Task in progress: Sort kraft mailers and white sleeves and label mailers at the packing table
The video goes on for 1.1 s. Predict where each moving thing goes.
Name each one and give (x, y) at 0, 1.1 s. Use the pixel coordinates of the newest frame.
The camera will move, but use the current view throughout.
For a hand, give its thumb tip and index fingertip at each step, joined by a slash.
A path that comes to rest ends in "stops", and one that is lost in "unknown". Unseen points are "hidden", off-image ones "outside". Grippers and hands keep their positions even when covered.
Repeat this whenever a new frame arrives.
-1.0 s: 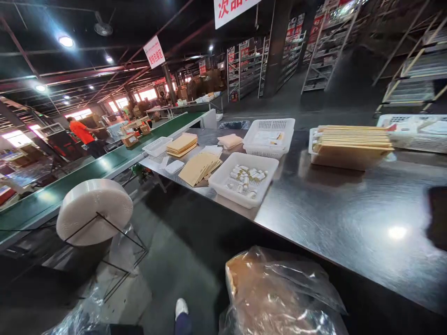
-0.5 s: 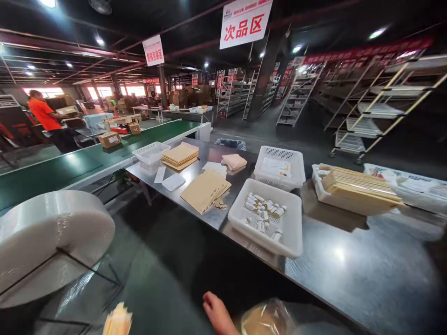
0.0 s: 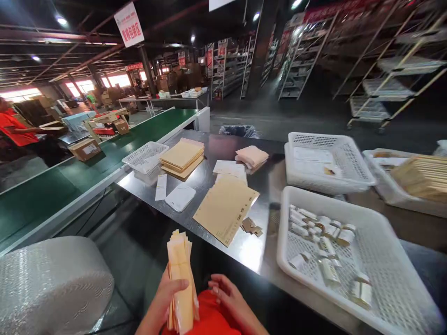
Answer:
stack of small yellow mailers: (181, 279) (182, 199)
left hand: (188, 281)/(182, 263) (162, 197)/(167, 191)
right hand: (211, 286)/(209, 280) (178, 195)/(181, 200)

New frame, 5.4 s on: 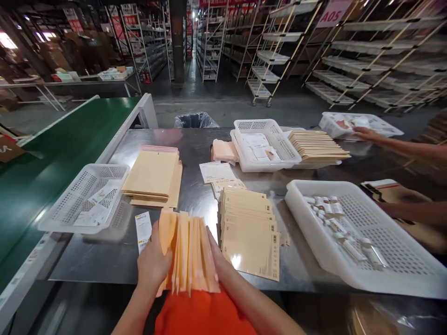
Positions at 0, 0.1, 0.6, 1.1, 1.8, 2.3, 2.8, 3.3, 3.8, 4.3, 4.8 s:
stack of small yellow mailers: (187, 253) (187, 253) (179, 244) (178, 245) (177, 254) (192, 252) (174, 252) (196, 257) (202, 254) (188, 231) (198, 237)
left hand: (168, 242)/(161, 222) (165, 245)/(157, 220) (162, 242)/(158, 215) (162, 240)/(155, 214) (166, 248)/(162, 225) (176, 238)/(182, 238) (170, 239)/(178, 238) (162, 236)/(182, 240) (174, 236)/(187, 238) unknown
right hand: (207, 224)/(185, 242) (208, 222)/(181, 241) (206, 224)/(177, 233) (204, 224)/(184, 235) (194, 251)/(177, 234) (195, 247)/(191, 231) (187, 277)/(180, 259) (220, 248)/(209, 239) (221, 251)/(213, 237) (204, 244)/(199, 247) (220, 251)/(217, 246)

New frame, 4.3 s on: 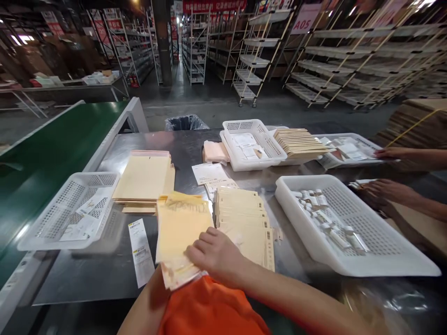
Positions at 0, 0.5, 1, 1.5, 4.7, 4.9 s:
stack of small yellow mailers: (183, 236) (192, 239) (188, 185) (190, 188) (193, 195) (193, 195)
stack of white printed sleeves: (212, 177) (212, 177) (212, 177) (212, 177) (208, 174) (211, 166)
right hand: (200, 249)/(195, 252) (216, 254)/(213, 249) (196, 200)/(194, 200) (192, 210)/(189, 210) (215, 178)/(219, 176) (219, 168)/(223, 167)

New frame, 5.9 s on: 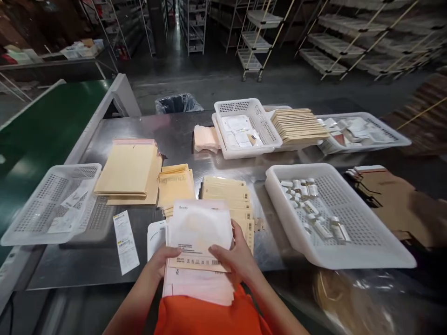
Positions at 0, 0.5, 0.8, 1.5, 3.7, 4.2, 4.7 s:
white shipping label: (126, 242) (126, 242) (126, 242) (126, 242) (118, 235) (124, 237) (116, 254)
stack of white printed sleeves: (200, 249) (193, 250) (200, 245) (193, 268) (193, 252) (194, 250) (191, 247)
left hand: (180, 253)/(193, 240) (173, 266)/(181, 241) (172, 266)/(173, 241) (174, 214)/(187, 221) (137, 255)/(137, 241) (132, 266)/(135, 261) (107, 241)/(110, 244)
right hand: (213, 245)/(224, 221) (214, 236)/(217, 223) (232, 233)/(237, 220) (211, 252)/(200, 226) (192, 258)/(198, 241) (192, 253)/(201, 242) unknown

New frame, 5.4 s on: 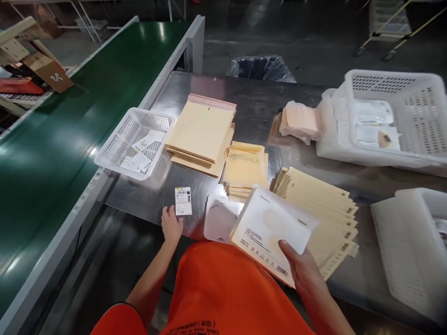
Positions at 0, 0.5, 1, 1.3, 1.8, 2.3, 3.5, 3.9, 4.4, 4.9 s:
stack of white printed sleeves: (272, 234) (262, 238) (265, 235) (263, 236) (247, 226) (252, 238) (409, 275) (317, 207) (313, 207) (337, 211)
white rounded mask sheet: (221, 219) (221, 219) (221, 219) (221, 219) (221, 219) (221, 219) (221, 219) (221, 219) (221, 219) (227, 228)
left hand: (181, 219)/(177, 208) (238, 234)/(248, 241) (198, 225)/(196, 214) (187, 228)/(184, 214) (207, 214)/(219, 219) (236, 236)/(227, 218) (337, 277)/(319, 253) (270, 255)/(256, 243) (217, 227)/(203, 221) (207, 215)/(201, 213)
right hand: (277, 237)/(281, 227) (263, 238)/(270, 222) (271, 237)/(277, 223) (270, 237)/(275, 225) (267, 235)/(265, 214) (272, 251)/(269, 226) (435, 293)/(419, 272) (333, 217)/(336, 209) (333, 218)/(341, 217) (381, 246)/(377, 244)

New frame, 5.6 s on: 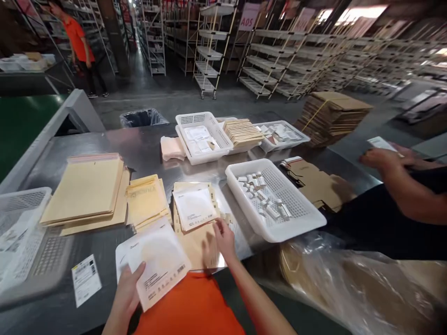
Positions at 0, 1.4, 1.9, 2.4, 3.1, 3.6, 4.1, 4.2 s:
single white printed sleeve: (159, 263) (165, 232) (191, 223) (199, 229) (173, 242) (177, 244) (171, 241) (168, 244)
white rounded mask sheet: (129, 258) (158, 235) (185, 229) (197, 241) (172, 248) (176, 251) (170, 248) (165, 251)
single small yellow mailer: hidden hidden (144, 200) (137, 200) (91, 257) (119, 273) (111, 266) (112, 276)
right hand: (213, 228)/(211, 222) (168, 250)/(171, 246) (190, 240)/(193, 231) (195, 252)/(200, 242) (176, 268)/(177, 254) (179, 271)/(182, 258) (170, 268)/(174, 253) (171, 269)/(176, 254)

